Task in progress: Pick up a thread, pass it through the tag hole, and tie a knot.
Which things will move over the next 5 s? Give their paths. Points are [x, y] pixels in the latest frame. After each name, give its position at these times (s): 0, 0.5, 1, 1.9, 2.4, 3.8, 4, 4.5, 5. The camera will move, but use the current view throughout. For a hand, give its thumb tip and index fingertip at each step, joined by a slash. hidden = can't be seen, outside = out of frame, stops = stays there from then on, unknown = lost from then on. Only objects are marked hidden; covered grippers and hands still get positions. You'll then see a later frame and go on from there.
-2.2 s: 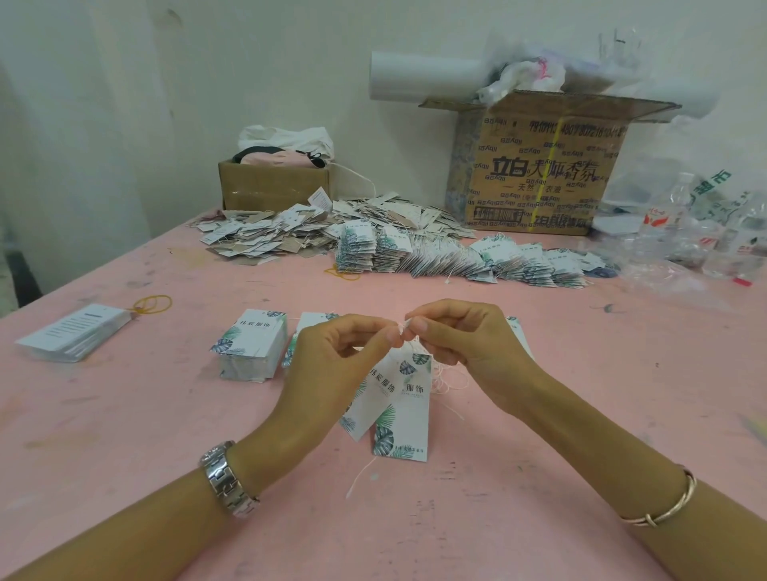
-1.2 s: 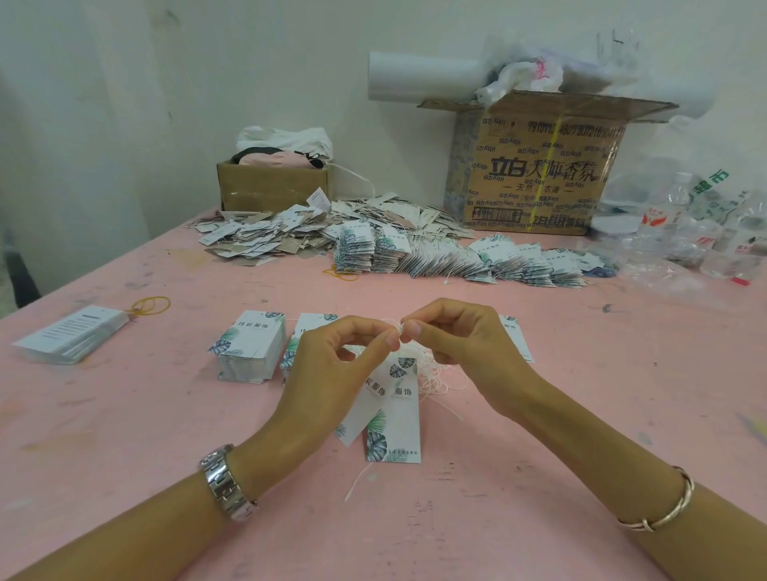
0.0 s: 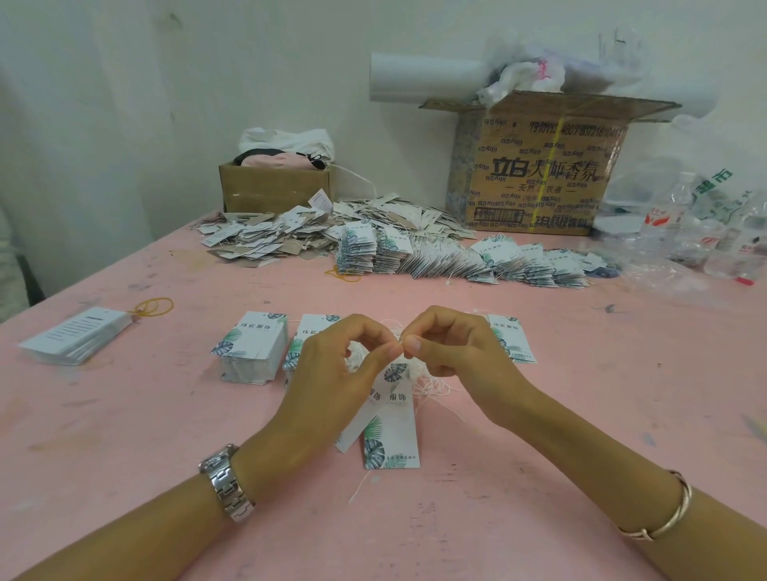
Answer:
pair of leaf-print tags: [387, 413] [387, 413] [384, 413] [373, 390] [379, 378] [505, 337] [508, 336] [515, 333] [515, 333]
white thread: [400, 353] [400, 355] [399, 342] [337, 312] [331, 299] [475, 311] [475, 311] [475, 311] hidden
left hand: [402, 342]/[398, 347] [402, 348]/[396, 352] [398, 332]/[392, 334] [318, 279]/[328, 287] [303, 278]/[315, 283] [391, 337]/[382, 344] [391, 341]/[384, 345] [393, 348]/[396, 337] [402, 344]/[399, 347]
right hand: [404, 345]/[408, 347] [400, 348]/[401, 351] [411, 322]/[392, 324] [382, 364]/[398, 337] [392, 359]/[388, 343] [509, 323]/[507, 318] [441, 344]/[438, 336] [417, 369]/[414, 365] [405, 344]/[408, 343]

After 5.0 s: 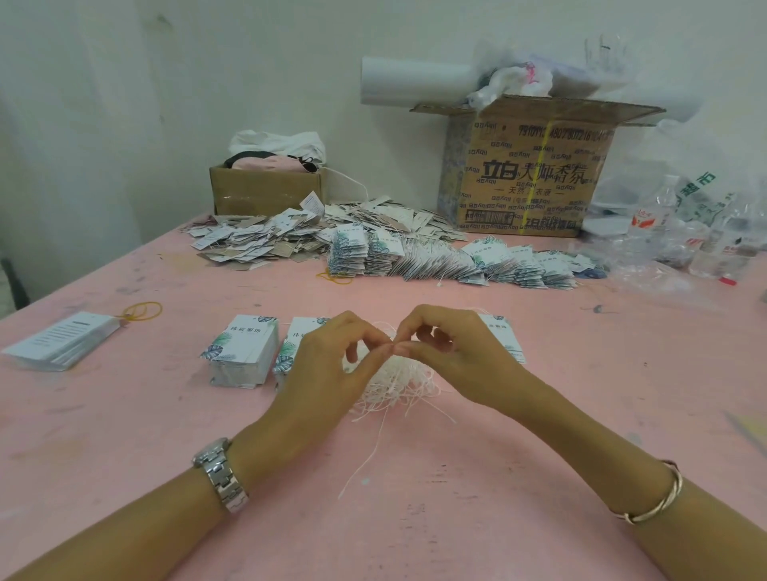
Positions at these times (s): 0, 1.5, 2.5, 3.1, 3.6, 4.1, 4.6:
white thread: [394, 344] [427, 306] [400, 338] [396, 342] [395, 343] [406, 336] hidden
leaf-print paper tag: [298, 333] [298, 333] [298, 333] [313, 345] [317, 343] [381, 347] [394, 349]
left hand: [391, 346]/[389, 350] [398, 341]/[399, 312] [351, 390]/[329, 326] [331, 363]/[327, 342] [342, 357]/[328, 343] [379, 345]/[369, 357] [283, 298]/[238, 284]
right hand: [395, 346]/[398, 345] [424, 301]/[422, 314] [398, 345]/[402, 349] [396, 351]/[402, 355] [395, 353]/[402, 358] [404, 326]/[409, 338] [407, 329]/[417, 338]

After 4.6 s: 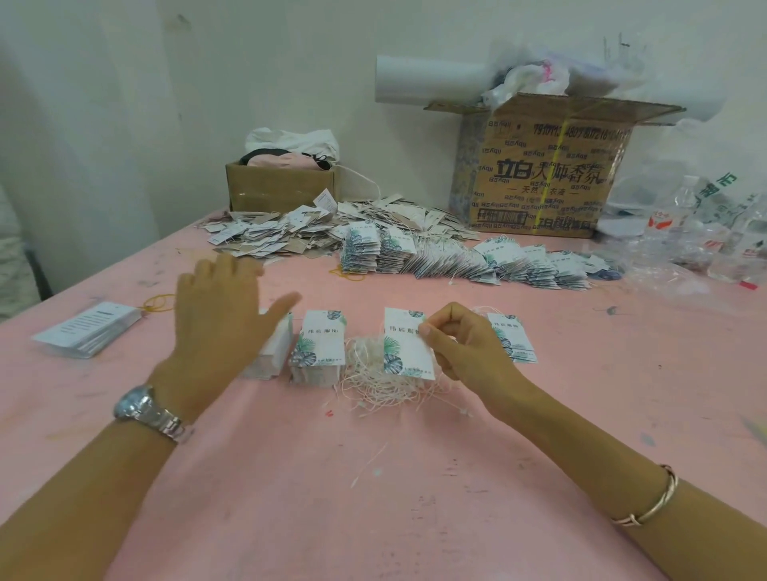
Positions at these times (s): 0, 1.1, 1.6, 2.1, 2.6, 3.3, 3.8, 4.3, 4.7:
white thread: hidden hidden [442, 346] [428, 320] hidden hidden [412, 327] [405, 331] [421, 329]
leaf-print paper tag: [407, 344] [409, 350] [398, 355] [402, 370] [395, 370] [397, 376] [398, 379] [400, 379] [413, 367]
leaf-print paper tag: [276, 334] [376, 330] [390, 340] [387, 346] [393, 361] [395, 371] [396, 377] [397, 377] [393, 367]
left hand: [299, 293]/[255, 279] [371, 315]/[363, 335] [384, 325]/[382, 335] [386, 322]/[394, 318] [397, 332]/[409, 324] [400, 339]/[411, 330] [407, 335]/[406, 329] [402, 334]/[404, 335] [393, 336]/[384, 334]
right hand: [419, 326]/[429, 334] [413, 323]/[420, 331] [412, 327]/[417, 331] [425, 313]/[424, 316] [418, 321]/[415, 321] [418, 334]/[414, 328] [414, 338]/[409, 336] [410, 335]/[406, 342] [443, 324]/[455, 335]

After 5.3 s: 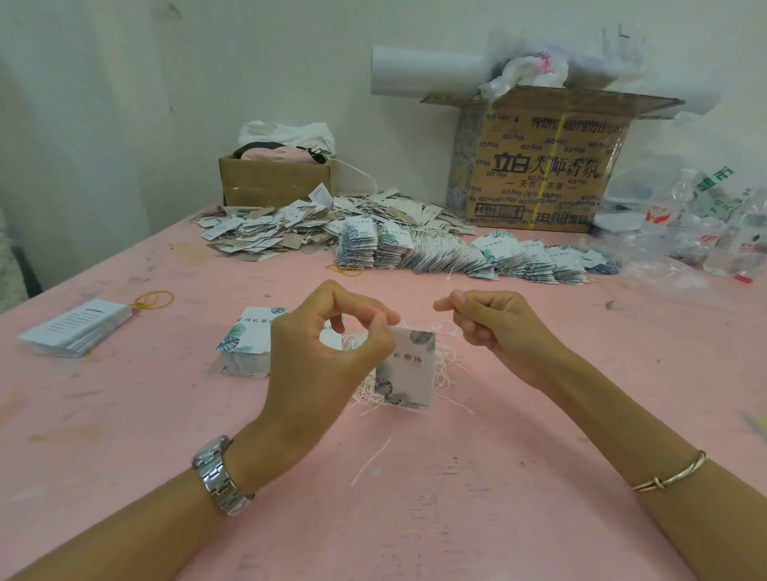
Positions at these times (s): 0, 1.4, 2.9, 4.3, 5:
white thread: [423, 323] [415, 324] [417, 326] [332, 261] [298, 288]
leaf-print paper tag: [409, 369] [387, 406] [394, 420] [387, 372] [371, 351]
leaf-print paper tag: [401, 368] [373, 407] [370, 422] [378, 340] [365, 345]
left hand: [383, 320]/[379, 321] [417, 311]/[421, 305] [418, 322]/[415, 326] [302, 240]/[312, 250] [264, 273]/[268, 274]
right hand: [453, 295]/[434, 307] [449, 283]/[428, 285] [418, 308]/[419, 325] [372, 367]/[394, 328] [398, 355]/[401, 334]

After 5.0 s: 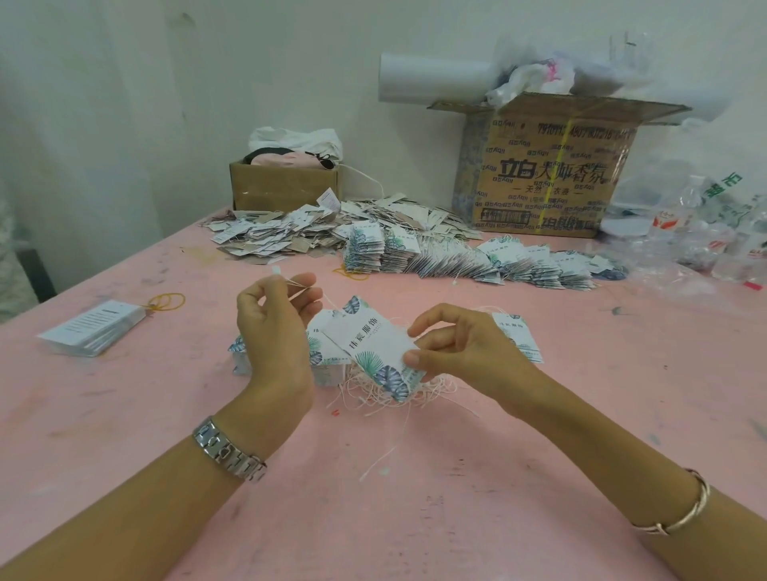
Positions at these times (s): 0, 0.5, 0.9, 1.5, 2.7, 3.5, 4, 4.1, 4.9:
white thread: [308, 291] [351, 276] [411, 291] [480, 309] stops
leaf-print paper tag: [379, 353] [416, 314] [491, 294] [510, 320] hidden hidden hidden hidden hidden
leaf-print paper tag: [374, 347] [420, 312] [492, 291] [511, 317] [509, 323] [521, 336] stops
white thread: hidden hidden hidden hidden hidden hidden [396, 350] [396, 348] [399, 312]
left hand: [276, 277]/[279, 277] [319, 280]/[324, 285] [385, 295]/[370, 298] [390, 309]/[379, 309] [393, 315]/[383, 312] [386, 319]/[384, 321] [407, 349]/[392, 345] [405, 346]/[392, 343] [380, 303]/[385, 311]
right hand: [406, 358]/[408, 337] [445, 327]/[443, 304] [507, 297]/[509, 287] [525, 321]/[527, 316] [485, 332]/[533, 318] [428, 323]/[422, 319] [400, 352]/[392, 344] [398, 348]/[394, 341] [428, 328]/[428, 325]

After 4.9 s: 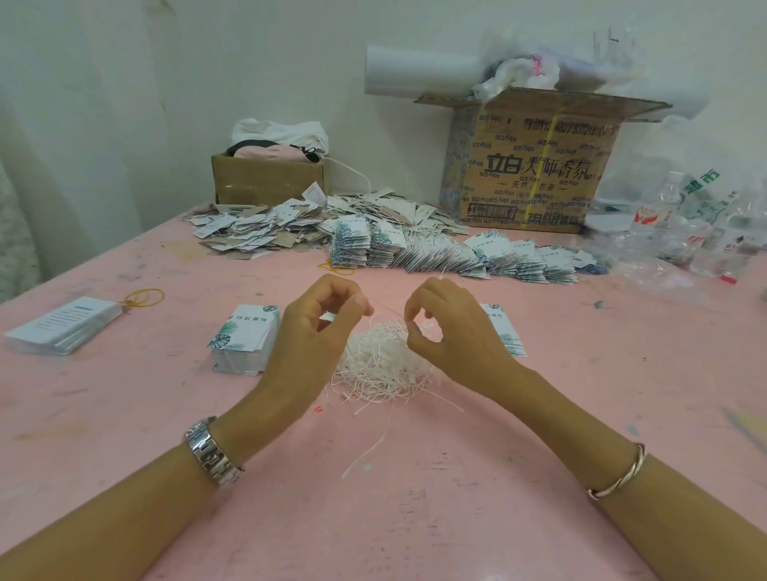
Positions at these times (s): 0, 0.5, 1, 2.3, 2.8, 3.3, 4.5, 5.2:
white thread: [382, 307] [407, 286] [417, 287] [393, 327] [395, 321] [396, 322] hidden hidden
leaf-print paper tag: [307, 318] [307, 318] [307, 318] [307, 318] [307, 318] [317, 335] [388, 337] [394, 339]
left hand: [363, 297]/[367, 305] [355, 293]/[364, 300] [361, 305]/[364, 313] [392, 330]/[395, 326] [352, 328]/[332, 293] [334, 363]/[331, 333] [387, 350]/[384, 358] [259, 318]/[202, 339]
right hand: [412, 322]/[413, 319] [462, 284]/[459, 283] [480, 266]/[471, 278] [395, 328]/[404, 345] [400, 326]/[407, 332] [399, 329]/[405, 334] [400, 321]/[403, 327] [406, 319]/[410, 326]

